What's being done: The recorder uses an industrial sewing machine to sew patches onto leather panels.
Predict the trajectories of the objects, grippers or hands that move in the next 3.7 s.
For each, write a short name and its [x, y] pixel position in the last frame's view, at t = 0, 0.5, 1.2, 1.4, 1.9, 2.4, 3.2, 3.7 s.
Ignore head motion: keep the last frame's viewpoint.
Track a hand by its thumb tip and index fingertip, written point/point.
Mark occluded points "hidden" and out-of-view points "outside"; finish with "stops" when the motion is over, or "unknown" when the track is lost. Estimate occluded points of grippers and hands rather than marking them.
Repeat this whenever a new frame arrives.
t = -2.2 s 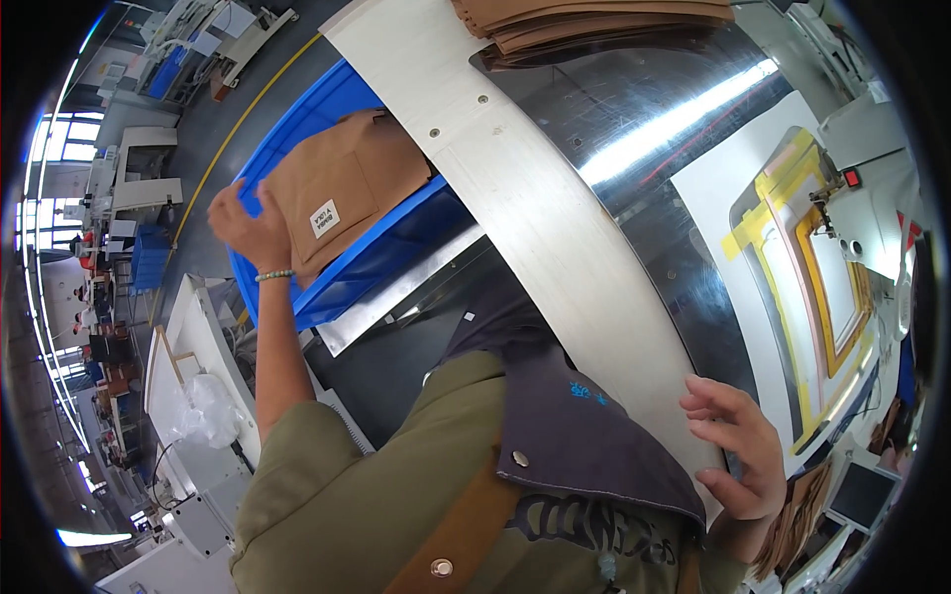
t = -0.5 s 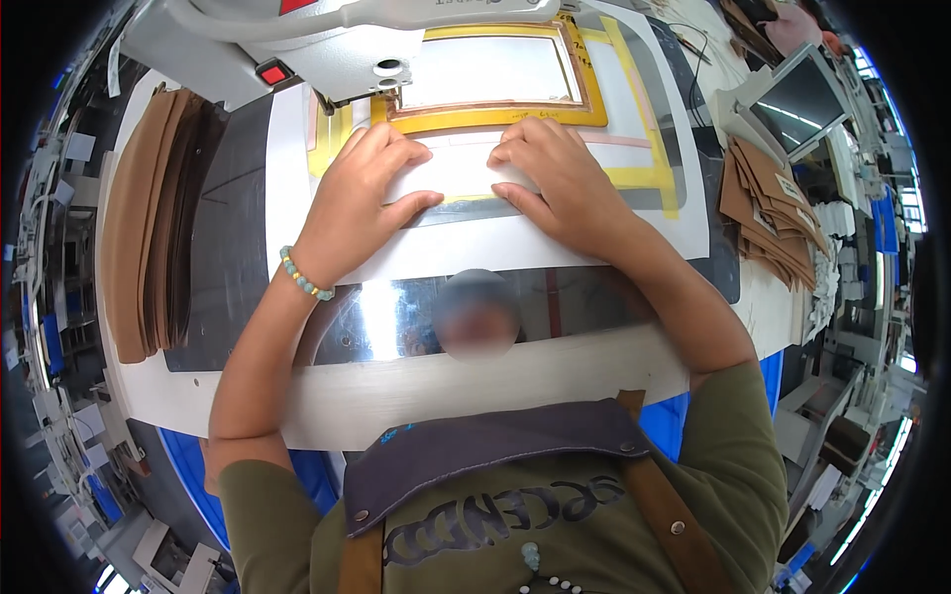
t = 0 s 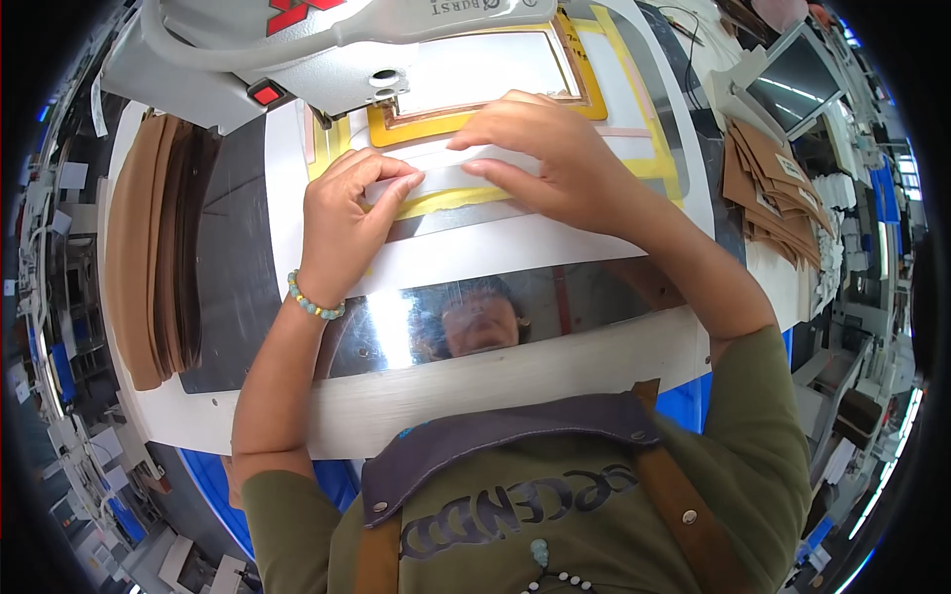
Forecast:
thin white strip: [453, 171] [464, 118] [467, 152] [485, 96] [452, 97] [440, 99] [482, 91] [480, 93]
left hand: [410, 180]/[406, 178] [373, 167]/[369, 158] [360, 161]/[361, 140] [350, 170]/[349, 148] [394, 196]/[372, 145] [396, 190]/[367, 143] [385, 187]/[371, 141] [384, 181]/[367, 140]
right hand: [476, 174]/[467, 149] [468, 115]/[467, 115] [446, 157]/[451, 147] [481, 90]/[479, 93] [457, 99]/[481, 102] [433, 109]/[445, 106] [550, 97]/[550, 94] [563, 68]/[560, 76]

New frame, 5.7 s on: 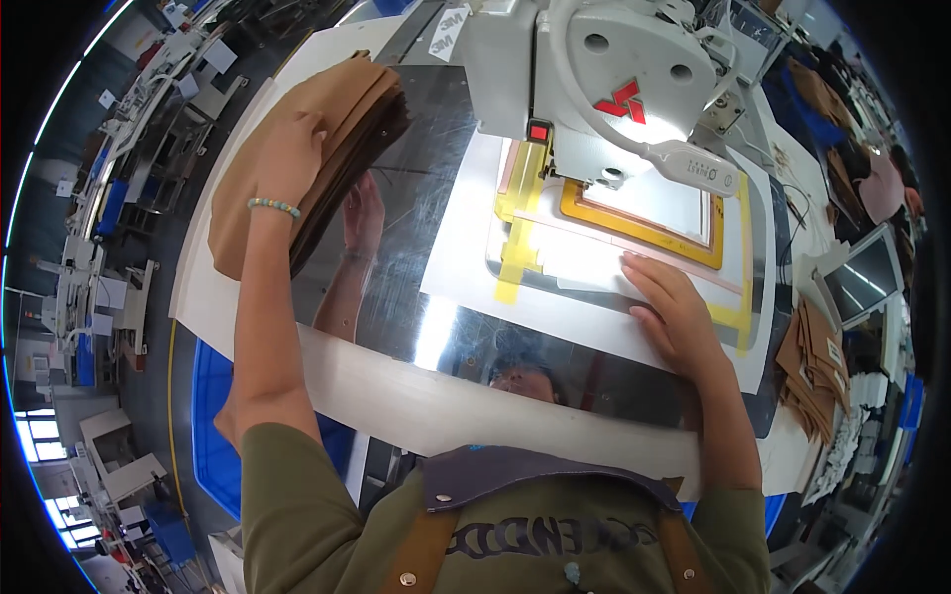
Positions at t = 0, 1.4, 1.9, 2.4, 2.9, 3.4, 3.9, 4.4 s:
thin white strip: [642, 211] [642, 211] [642, 211] [642, 211] [639, 201] [625, 200] [634, 197] [625, 197]
large brown leather panel: [290, 148] [445, 179] [455, 185] [534, 194] [405, 192] [424, 191] stops
left hand: [324, 130]/[318, 114] [466, 233]/[479, 218] [333, 253]/[339, 239] [409, 218]/[427, 198] [282, 256]/[291, 229] [532, 267]/[550, 215] [554, 255]/[551, 201] [550, 258]/[554, 198]
right hand: [636, 315]/[627, 275] [588, 290]/[579, 270] [548, 240]/[549, 235] [650, 272]/[650, 266] [672, 201]/[657, 193] [607, 170]/[588, 175] [663, 145]/[638, 139] [620, 176]/[600, 179]

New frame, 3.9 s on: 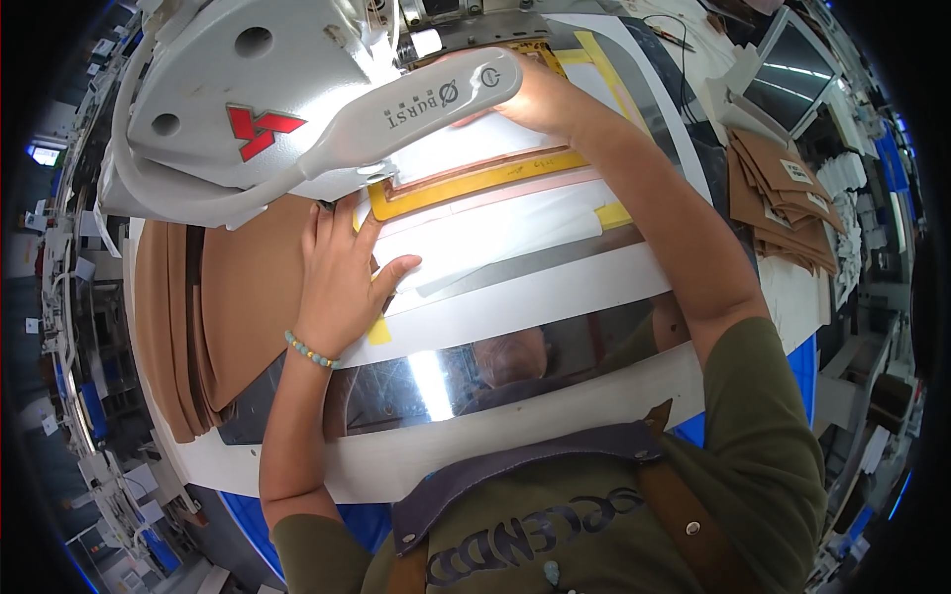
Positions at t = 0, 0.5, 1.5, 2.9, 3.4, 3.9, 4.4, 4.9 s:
thin white strip: [453, 148] [451, 150] [476, 139] [472, 153] [473, 148] [456, 160] stops
large brown leather panel: [260, 290] [260, 290] [260, 290] [260, 290] [260, 290] [259, 285] [282, 254] [290, 259]
left hand: [411, 260]/[380, 206] [410, 266]/[378, 203] [404, 255]/[371, 199] [401, 262]/[374, 204] [407, 260]/[375, 204] [383, 287]/[353, 223] [239, 384]/[231, 358] [240, 386]/[234, 371]
right hand: [439, 76]/[418, 86] [420, 140]/[407, 154] [576, 113]/[528, 110] [572, 224]/[586, 161] [565, 126]/[538, 123] [568, 131]/[565, 141] [455, 251]/[457, 244] [394, 262]/[395, 266]

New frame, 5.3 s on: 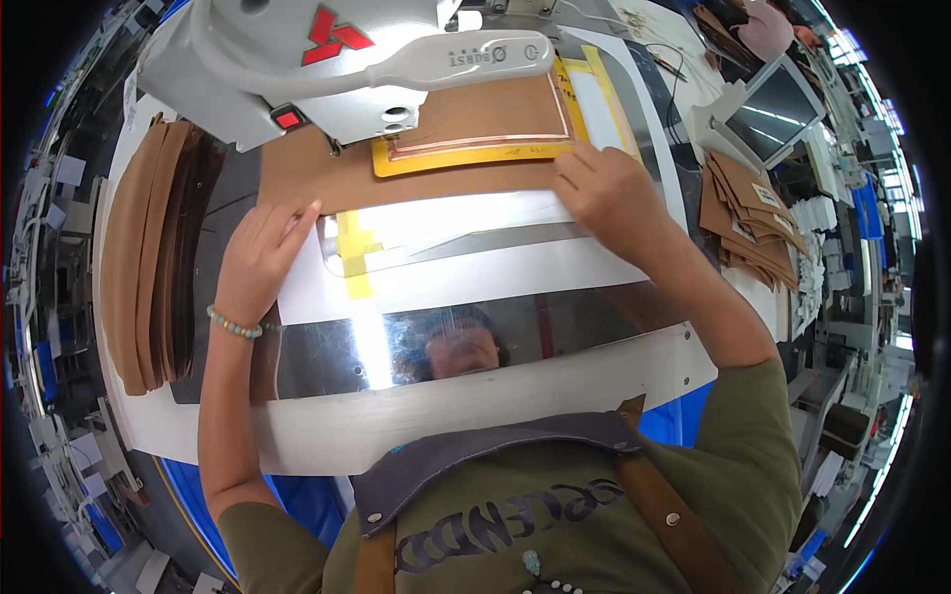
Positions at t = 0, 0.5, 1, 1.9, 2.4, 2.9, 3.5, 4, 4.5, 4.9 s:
large brown leather panel: [423, 146] [498, 119] [506, 117] [460, 124] [535, 120] [582, 126] stops
brown leather patch with white label: [755, 196] [755, 196] [755, 196] [755, 196] [755, 196] [739, 185] [735, 182] [731, 177] [461, 99] [438, 110]
left hand: [292, 235]/[311, 204] [332, 210]/[338, 165] [338, 226]/[345, 182] [346, 229]/[340, 189] [313, 224]/[322, 186] [309, 220]/[321, 181] [313, 227]/[322, 188] [311, 227]/[318, 187] [319, 164]/[318, 159] [372, 148]/[392, 118]
right hand: [573, 192]/[577, 197] [606, 186]/[615, 147] [614, 193]/[621, 155] [619, 192]/[614, 157] [624, 188]/[624, 154] [745, 183]/[750, 187] [743, 147]/[747, 139] [744, 176]/[754, 181] [482, 77]/[481, 75] [451, 104]/[451, 109]

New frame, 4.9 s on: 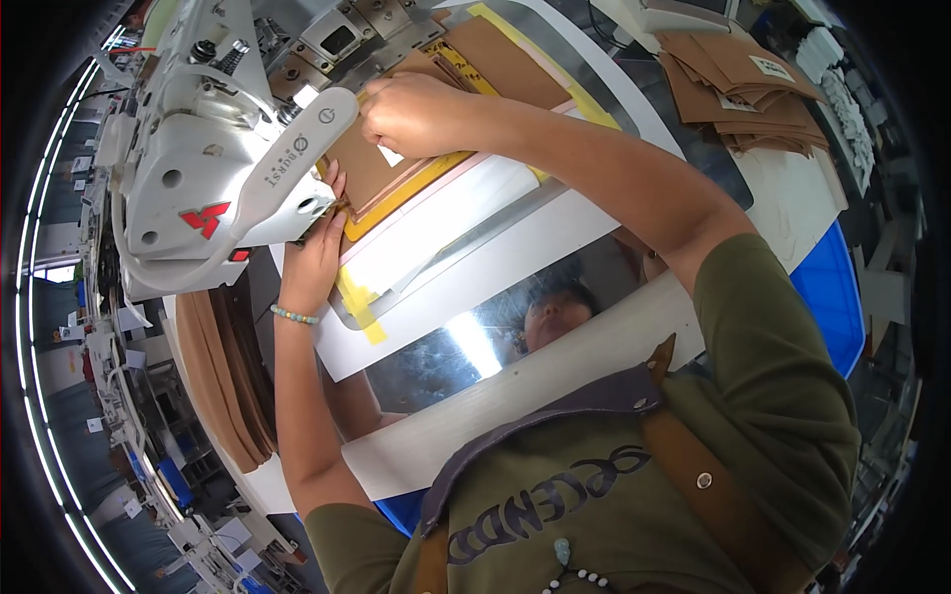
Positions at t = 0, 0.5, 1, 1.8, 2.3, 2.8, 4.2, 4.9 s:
brown leather patch with white label: [383, 146] [389, 147] [399, 129] [401, 133] [399, 120] [405, 125] [445, 185] [448, 185]
left hand: [341, 213]/[345, 178] [334, 194]/[338, 163] [320, 193]/[321, 163] [317, 205]/[321, 184] [326, 199]/[322, 174] [317, 204]/[315, 187] [389, 264]/[393, 228] [420, 243]/[406, 202]
right hand: [386, 137]/[389, 141] [383, 139]/[386, 141] [379, 172]/[366, 183] [390, 187]/[369, 207] [385, 181]/[364, 200] [386, 195]/[366, 215] [519, 132]/[488, 121] [520, 143]/[484, 127]

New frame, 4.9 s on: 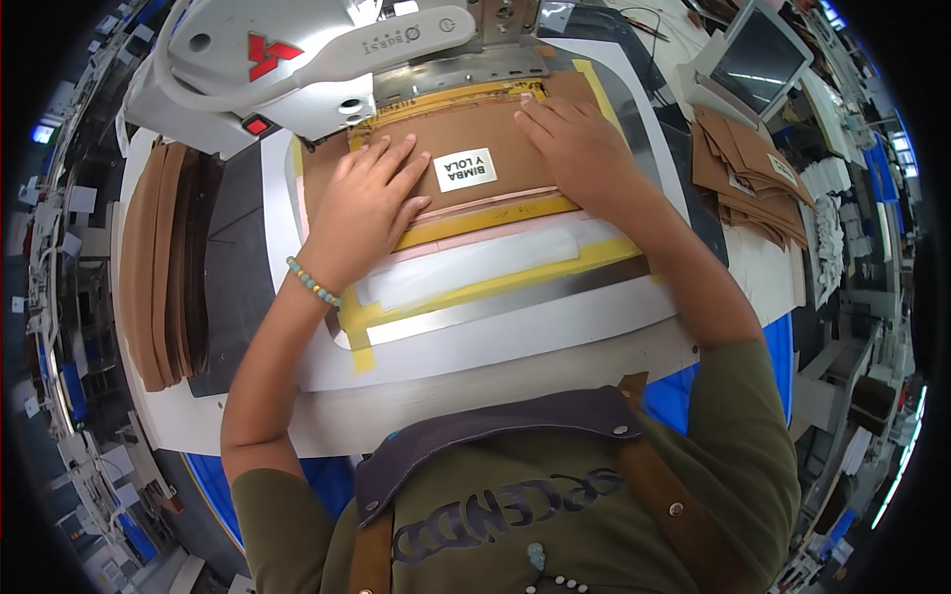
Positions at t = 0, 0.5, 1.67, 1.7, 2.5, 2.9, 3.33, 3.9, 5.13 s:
brown leather patch with white label: [464, 157] [460, 158] [396, 172] [393, 172] [336, 192] [338, 191] [339, 193] [331, 185] [318, 139]
left hand: [418, 199]/[423, 155] [420, 198]/[420, 153] [430, 188]/[430, 154] [429, 188]/[429, 154] [384, 186]/[391, 157] [344, 233]/[357, 200] [383, 261]/[396, 216] [379, 249]/[394, 207] [316, 170]/[324, 149]
right hand: [547, 145]/[523, 117] [549, 141]/[523, 116] [486, 153]/[463, 135] [483, 154]/[460, 136] [503, 171]/[483, 151] [471, 180]/[440, 170] [436, 182]/[398, 169] [500, 147]/[473, 132] [552, 91]/[520, 76]

